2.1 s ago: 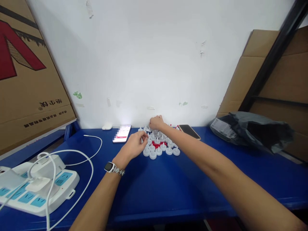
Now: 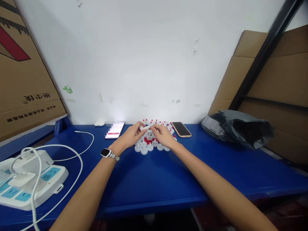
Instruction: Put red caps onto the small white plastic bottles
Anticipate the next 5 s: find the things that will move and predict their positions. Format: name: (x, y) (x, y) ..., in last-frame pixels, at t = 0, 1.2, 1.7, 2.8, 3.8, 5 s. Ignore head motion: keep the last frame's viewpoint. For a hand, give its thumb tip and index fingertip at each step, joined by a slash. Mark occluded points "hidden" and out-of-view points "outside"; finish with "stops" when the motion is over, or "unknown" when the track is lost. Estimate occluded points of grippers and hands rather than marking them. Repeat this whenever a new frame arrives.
white plastic nozzle bottle top: hidden hidden (143, 121) (144, 130) (140, 134) hidden
left hand: (147, 130)/(146, 128) (143, 131)/(143, 134) (142, 129)/(141, 123) (147, 131)/(146, 130) (144, 133)/(143, 134) (146, 125)/(146, 131)
right hand: (151, 129)/(150, 133) (144, 120)/(146, 119) (145, 117)/(146, 118) (150, 131)/(149, 134) (145, 119)/(147, 118) (155, 123)/(156, 132)

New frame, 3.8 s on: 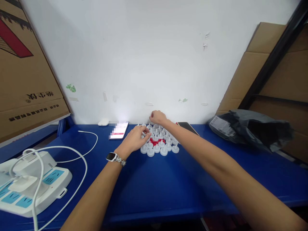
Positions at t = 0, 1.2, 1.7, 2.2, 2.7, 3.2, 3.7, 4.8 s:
white plastic nozzle bottle top: (151, 122) (154, 128) (149, 129) (142, 124) hidden hidden hidden hidden
white plastic nozzle bottle top: hidden hidden hidden hidden (151, 123) (157, 121) (159, 132) (159, 135)
left hand: (151, 134)/(149, 134) (154, 126)/(153, 131) (155, 128)/(154, 128) (147, 123)/(146, 122) (150, 130)/(150, 132) (153, 130)/(152, 123) (162, 135)/(160, 134) (167, 140)/(163, 135)
right hand: (150, 119)/(151, 118) (163, 123)/(165, 133) (157, 131)/(157, 135) (158, 116)/(156, 117) (153, 120)/(152, 120) (157, 115)/(159, 121) (162, 125)/(163, 135) (174, 141)/(173, 143)

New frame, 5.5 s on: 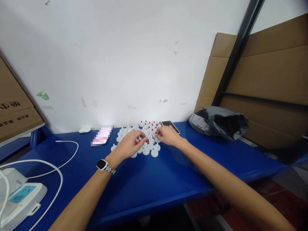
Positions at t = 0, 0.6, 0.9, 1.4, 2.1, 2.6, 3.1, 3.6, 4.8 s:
white plastic nozzle bottle top: (157, 139) (134, 132) (136, 133) (134, 132) (143, 136) hidden hidden hidden hidden
white plastic nozzle bottle top: hidden hidden hidden hidden hidden (161, 137) (138, 132) (143, 133) (139, 133)
left hand: (146, 139)/(146, 140) (137, 135)/(137, 131) (139, 136)/(138, 135) (136, 134)/(136, 130) (148, 139)/(146, 133) (154, 135)/(152, 134) (143, 135)/(142, 131) (145, 134)/(144, 134) (144, 135)/(142, 132)
right hand: (157, 134)/(159, 136) (137, 129)/(141, 134) (140, 128)/(142, 136) (142, 130)/(144, 137) (160, 136)/(160, 138) (161, 134)/(163, 134) (140, 129)/(145, 134) (145, 128)/(148, 135) (145, 130)/(145, 133)

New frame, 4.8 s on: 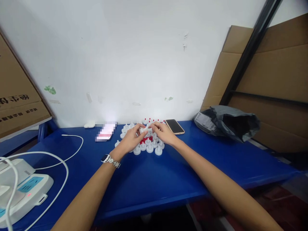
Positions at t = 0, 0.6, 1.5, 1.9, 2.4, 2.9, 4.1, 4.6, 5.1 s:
white plastic nozzle bottle top: (144, 130) (154, 130) hidden hidden hidden hidden hidden hidden hidden
white plastic nozzle bottle top: hidden (169, 138) (146, 130) (143, 128) (140, 129) (154, 124) hidden hidden hidden
white plastic nozzle bottle top: hidden hidden hidden hidden hidden hidden (151, 127) (146, 127) (138, 126)
left hand: (149, 132)/(147, 129) (158, 130)/(157, 130) (149, 134)/(148, 131) (142, 125)/(141, 133) (140, 122)/(142, 131) (159, 123)/(158, 125) (153, 132)/(152, 124) (145, 123)/(147, 129) (135, 123)/(139, 127)
right hand: (150, 127)/(149, 131) (170, 136)/(170, 136) (148, 124)/(149, 134) (150, 123)/(152, 135) (148, 127)/(150, 133) (167, 125)/(167, 127) (155, 122)/(158, 129) (148, 123)/(149, 132) (151, 125)/(154, 132)

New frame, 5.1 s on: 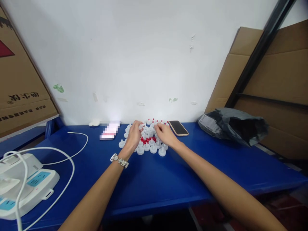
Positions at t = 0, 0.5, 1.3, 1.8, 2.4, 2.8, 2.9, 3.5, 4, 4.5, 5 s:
white plastic nozzle bottle top: (142, 126) (156, 126) (149, 129) hidden hidden hidden hidden hidden hidden hidden hidden
white plastic nozzle bottle top: hidden hidden (159, 130) (150, 126) (138, 124) (151, 127) (152, 124) (147, 128) hidden hidden hidden
white plastic nozzle bottle top: hidden hidden hidden hidden hidden hidden hidden hidden (158, 124) (149, 126) (135, 123)
left hand: (139, 123)/(143, 126) (159, 126)/(158, 123) (154, 127)/(154, 129) (152, 125)/(152, 128) (139, 122)/(140, 129) (150, 124)/(153, 127) (153, 123)/(157, 126) (152, 125)/(153, 128) (149, 125)/(150, 127) (151, 124)/(151, 129) (138, 120)/(140, 126)
right hand: (156, 125)/(158, 132) (162, 122)/(162, 124) (159, 127)/(162, 128) (153, 123)/(155, 133) (155, 127)/(158, 133) (155, 126)/(155, 127) (157, 126)/(156, 125) (161, 129)/(160, 130) (157, 121)/(159, 123) (151, 123)/(152, 134) (158, 120)/(159, 131)

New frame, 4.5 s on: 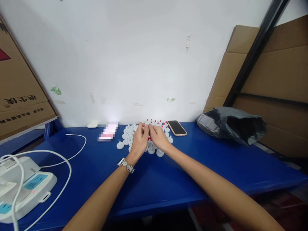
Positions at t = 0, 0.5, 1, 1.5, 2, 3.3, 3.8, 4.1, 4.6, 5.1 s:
white plastic nozzle bottle top: (146, 127) (132, 124) (142, 127) (149, 122) (142, 129) hidden hidden hidden hidden hidden
white plastic nozzle bottle top: hidden hidden hidden hidden (154, 124) (147, 126) (142, 128) (146, 125) (138, 130) hidden
left hand: (147, 125)/(148, 131) (135, 122)/(137, 128) (145, 124)/(145, 131) (149, 121)/(152, 123) (146, 127)/(148, 130) (148, 124)/(146, 130) (144, 125)/(144, 129) (147, 125)/(149, 125) (143, 127)/(143, 128) (141, 129)/(143, 131)
right hand: (148, 124)/(149, 135) (154, 122)/(156, 132) (153, 125)/(150, 130) (156, 121)/(157, 122) (153, 123)/(153, 122) (150, 121)/(151, 131) (151, 128)/(151, 134) (148, 125)/(149, 125) (152, 124)/(152, 125) (146, 121)/(147, 119)

